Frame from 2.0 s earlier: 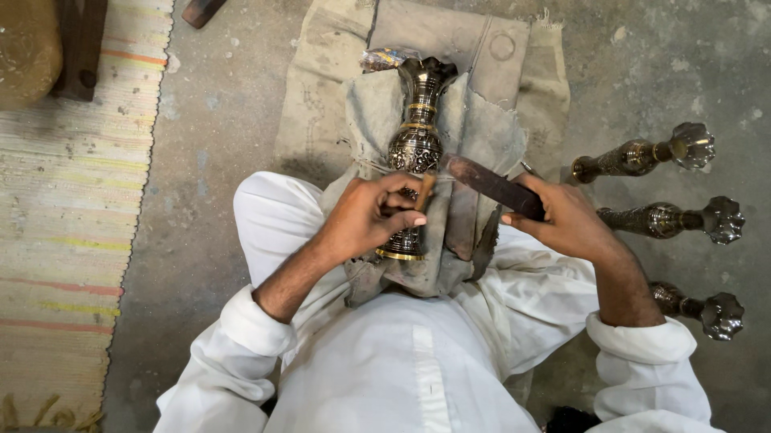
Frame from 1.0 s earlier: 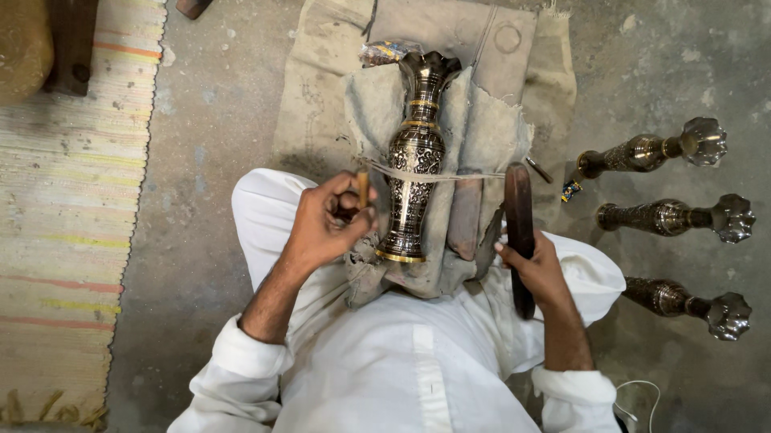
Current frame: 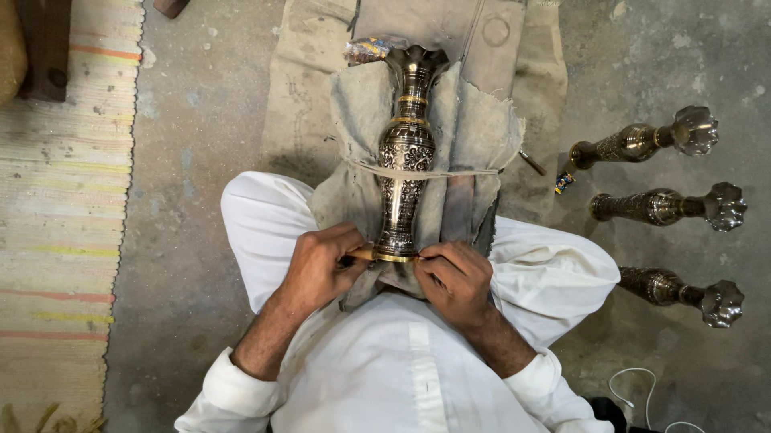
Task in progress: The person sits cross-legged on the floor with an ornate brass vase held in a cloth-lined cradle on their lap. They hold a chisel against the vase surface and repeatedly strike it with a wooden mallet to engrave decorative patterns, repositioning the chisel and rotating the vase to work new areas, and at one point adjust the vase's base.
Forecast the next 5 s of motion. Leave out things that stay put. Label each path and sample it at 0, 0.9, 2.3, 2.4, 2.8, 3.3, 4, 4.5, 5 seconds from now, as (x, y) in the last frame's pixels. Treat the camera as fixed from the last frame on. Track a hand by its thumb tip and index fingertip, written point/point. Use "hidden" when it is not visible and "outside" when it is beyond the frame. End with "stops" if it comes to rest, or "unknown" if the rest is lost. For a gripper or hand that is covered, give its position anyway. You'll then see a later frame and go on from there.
ornate engraved brass vase: (405, 156) (402, 155) (402, 150) (401, 150) (401, 154) (401, 154) (424, 132) (402, 160) (396, 163)
small wooden-handled chisel: (357, 254) (363, 252) (369, 277) (364, 271) (310, 170) (285, 118) (354, 293) (360, 336) hidden
thin beige strap: (417, 176) (417, 176) (417, 176) (417, 176) (417, 176) (398, 174) (387, 257) (391, 300) (375, 258)
left hand: (361, 263)/(364, 248) (366, 262)/(360, 248) (372, 275)/(370, 255) (372, 266)/(371, 253) (333, 162)/(337, 150) (303, 101)/(305, 81) (379, 270)/(366, 268) (386, 310)/(381, 300) (334, 50)/(319, 26)
right hand: (417, 260)/(428, 266) (409, 259)/(416, 260) (415, 252)/(420, 245) (412, 251)/(420, 246) (430, 242)/(429, 227) (446, 114)/(440, 117) (437, 104)/(441, 62) (400, 230)/(379, 217) (395, 238)/(369, 223)

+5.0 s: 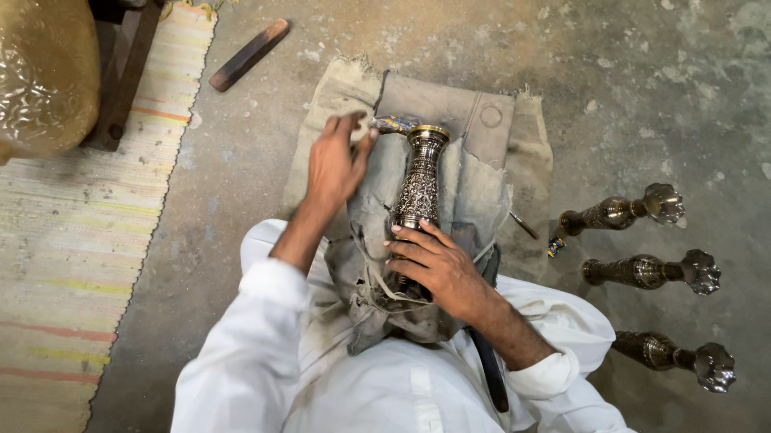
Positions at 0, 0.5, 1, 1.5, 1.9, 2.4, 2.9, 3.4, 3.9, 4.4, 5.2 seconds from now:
ornate engraved brass vase: (416, 216) (418, 213) (418, 211) (417, 215) (417, 215) (417, 215) (417, 223) (419, 198) stops
small wooden-handled chisel: hidden hidden hidden hidden (368, 309) (390, 286) (384, 320) (355, 282) hidden hidden hidden
colourful foil packet: (395, 124) (335, 113) (222, 327) (218, 332) stops
thin beige strap: (398, 297) (398, 297) (398, 297) (398, 297) (409, 310) (422, 284) (409, 309) (413, 277) (407, 264) stops
left hand: (375, 128)/(364, 111) (334, 110)/(334, 113) (231, 342)/(196, 341) (370, 304)/(366, 265) (363, 316)/(364, 301) (408, 307)/(407, 272) (386, 319)/(394, 297) (385, 303)/(386, 269) (333, 225)/(337, 213) (376, 227)/(376, 213) (406, 172)/(406, 157)
right hand: (414, 279)/(392, 264) (413, 273)/(391, 263) (413, 275)/(390, 261) (430, 305)/(437, 289) (430, 335)/(448, 322) (423, 307)/(433, 266) (418, 311)/(414, 296) (438, 299)/(450, 276) (462, 285)/(473, 258) (421, 294)/(407, 277) (410, 299)/(406, 271)

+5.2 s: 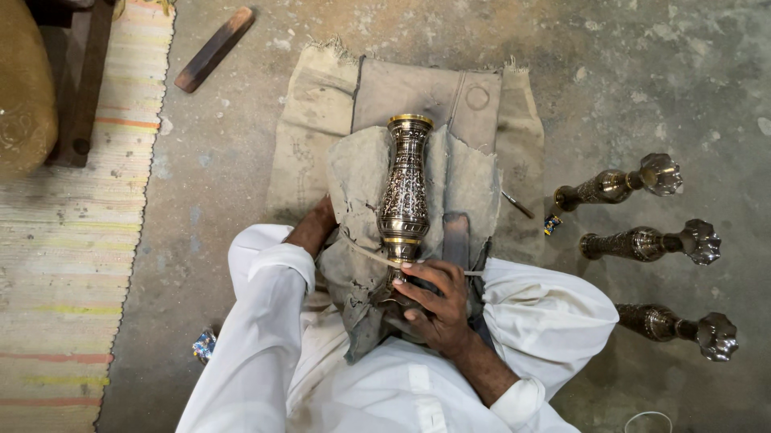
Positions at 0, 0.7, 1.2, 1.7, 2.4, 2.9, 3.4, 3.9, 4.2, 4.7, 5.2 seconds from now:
small wooden-handled chisel: hidden hidden (331, 238) (325, 205) (407, 184) (452, 217) (446, 218) stops
dark wooden mallet stick: (482, 331) (482, 331) (482, 331) (482, 331) (508, 305) (524, 269) (525, 270) (537, 259) (548, 257) (546, 254) (534, 257)
thin beige strap: (398, 265) (404, 266) (412, 254) stops
left hand: (390, 169)/(389, 153) (378, 195)/(376, 185) (345, 245)/(336, 225) (343, 209)/(343, 202) (409, 211)/(409, 187) (438, 230)/(449, 208) (429, 223)/(445, 207) stops
right hand: (403, 313)/(397, 281) (414, 306)/(405, 284) (392, 316)/(412, 275) (474, 278)/(488, 257) (510, 293)/(495, 289) (502, 284)/(513, 271) (517, 268)/(533, 244) (533, 254)/(550, 237) (530, 256)/(549, 243) (528, 258)/(543, 242) (528, 252)/(542, 238)

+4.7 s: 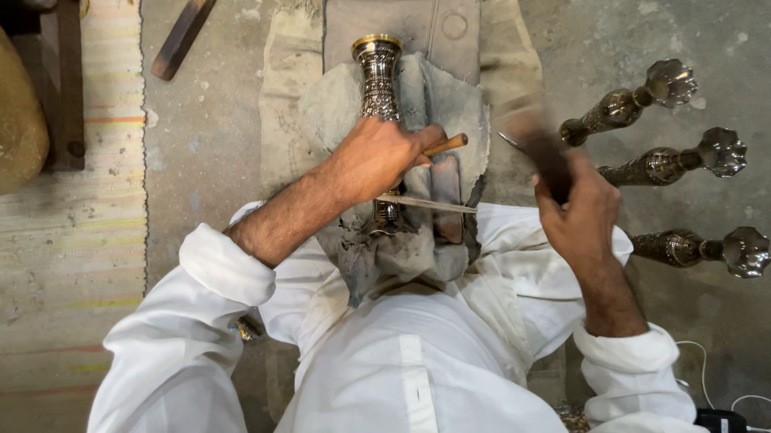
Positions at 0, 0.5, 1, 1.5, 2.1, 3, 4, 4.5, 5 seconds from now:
small wooden-handled chisel: (441, 147) (438, 147) (437, 145) (436, 145) (434, 141) (423, 145) (407, 146) (399, 143) (388, 138)
dark wooden mallet stick: (552, 166) (537, 171) (541, 167) (574, 136) (571, 144) (535, 150) (554, 119) (545, 124) (528, 106)
left hand: (428, 161)/(430, 138) (428, 163)/(433, 136) (419, 160)/(428, 137) (424, 159)/(429, 138) (423, 160)/(432, 133) (412, 159)/(422, 132) (395, 160)/(408, 133) (391, 158)/(399, 132) (384, 158)/(391, 130)
right hand: (537, 185)/(552, 164) (536, 178)/(550, 160) (533, 178)/(552, 158) (536, 153)/(559, 144) (534, 162)/(554, 144) (533, 159)/(545, 137) (541, 140)/(550, 116) (536, 129)/(542, 110) (528, 108)/(529, 90)

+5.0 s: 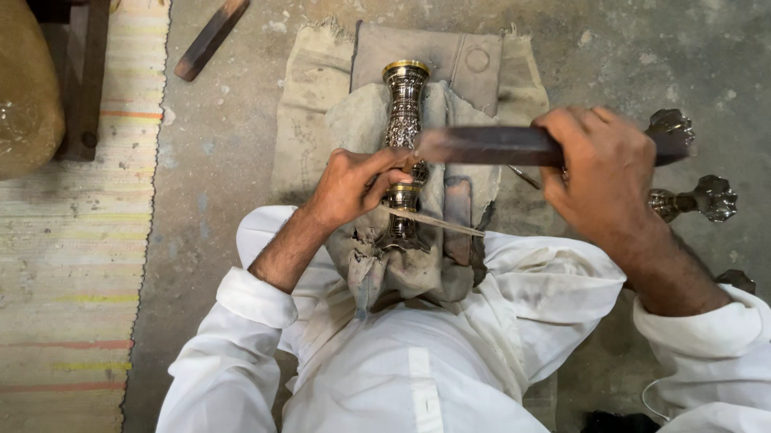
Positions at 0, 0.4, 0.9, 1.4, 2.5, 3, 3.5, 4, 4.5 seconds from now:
small wooden-handled chisel: (406, 160) (387, 162) (386, 159) (372, 162) (389, 128) (465, 156) stops
dark wooden mallet stick: (552, 147) (545, 138) (520, 115) (547, 97) (529, 165) (519, 194) (533, 191) (542, 189) (545, 186)
left hand: (399, 179)/(410, 153) (393, 175)/(397, 159) (379, 168)/(390, 156) (373, 166)/(383, 158) (397, 153)/(395, 123) (451, 174)/(461, 147) stops
right hand: (542, 146)/(545, 130) (529, 143)/(527, 123) (526, 130)/(517, 103) (513, 114)/(493, 90) (503, 193)/(507, 170) (500, 215)/(510, 199) (522, 196)/(542, 182) (520, 198)/(537, 182) (526, 198)/(544, 184)

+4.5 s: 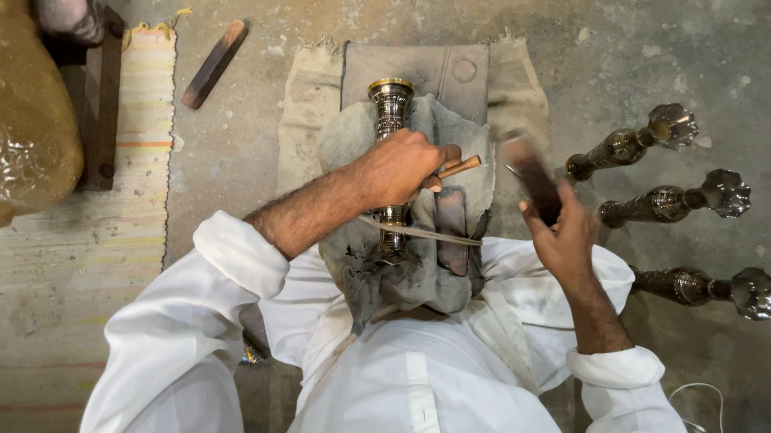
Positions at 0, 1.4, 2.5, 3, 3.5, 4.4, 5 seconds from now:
small wooden-handled chisel: (455, 167) (444, 167) (449, 170) (445, 161) (437, 170) (440, 171) (444, 175)
dark wooden mallet stick: (542, 192) (530, 191) (553, 183) (558, 177) (552, 175) (532, 192) (533, 197)
left hand: (439, 188)/(451, 161) (433, 186)/(439, 160) (435, 190)/(447, 161) (438, 183)/(445, 155) (427, 189)/(430, 163) (432, 190)/(440, 166) (432, 192)/(444, 168)
right hand: (523, 205)/(541, 190) (523, 199)/(537, 179) (522, 202)/(541, 186) (526, 195)/(542, 178) (522, 191)/(540, 173) (517, 196)/(538, 177) (527, 201)/(542, 182)

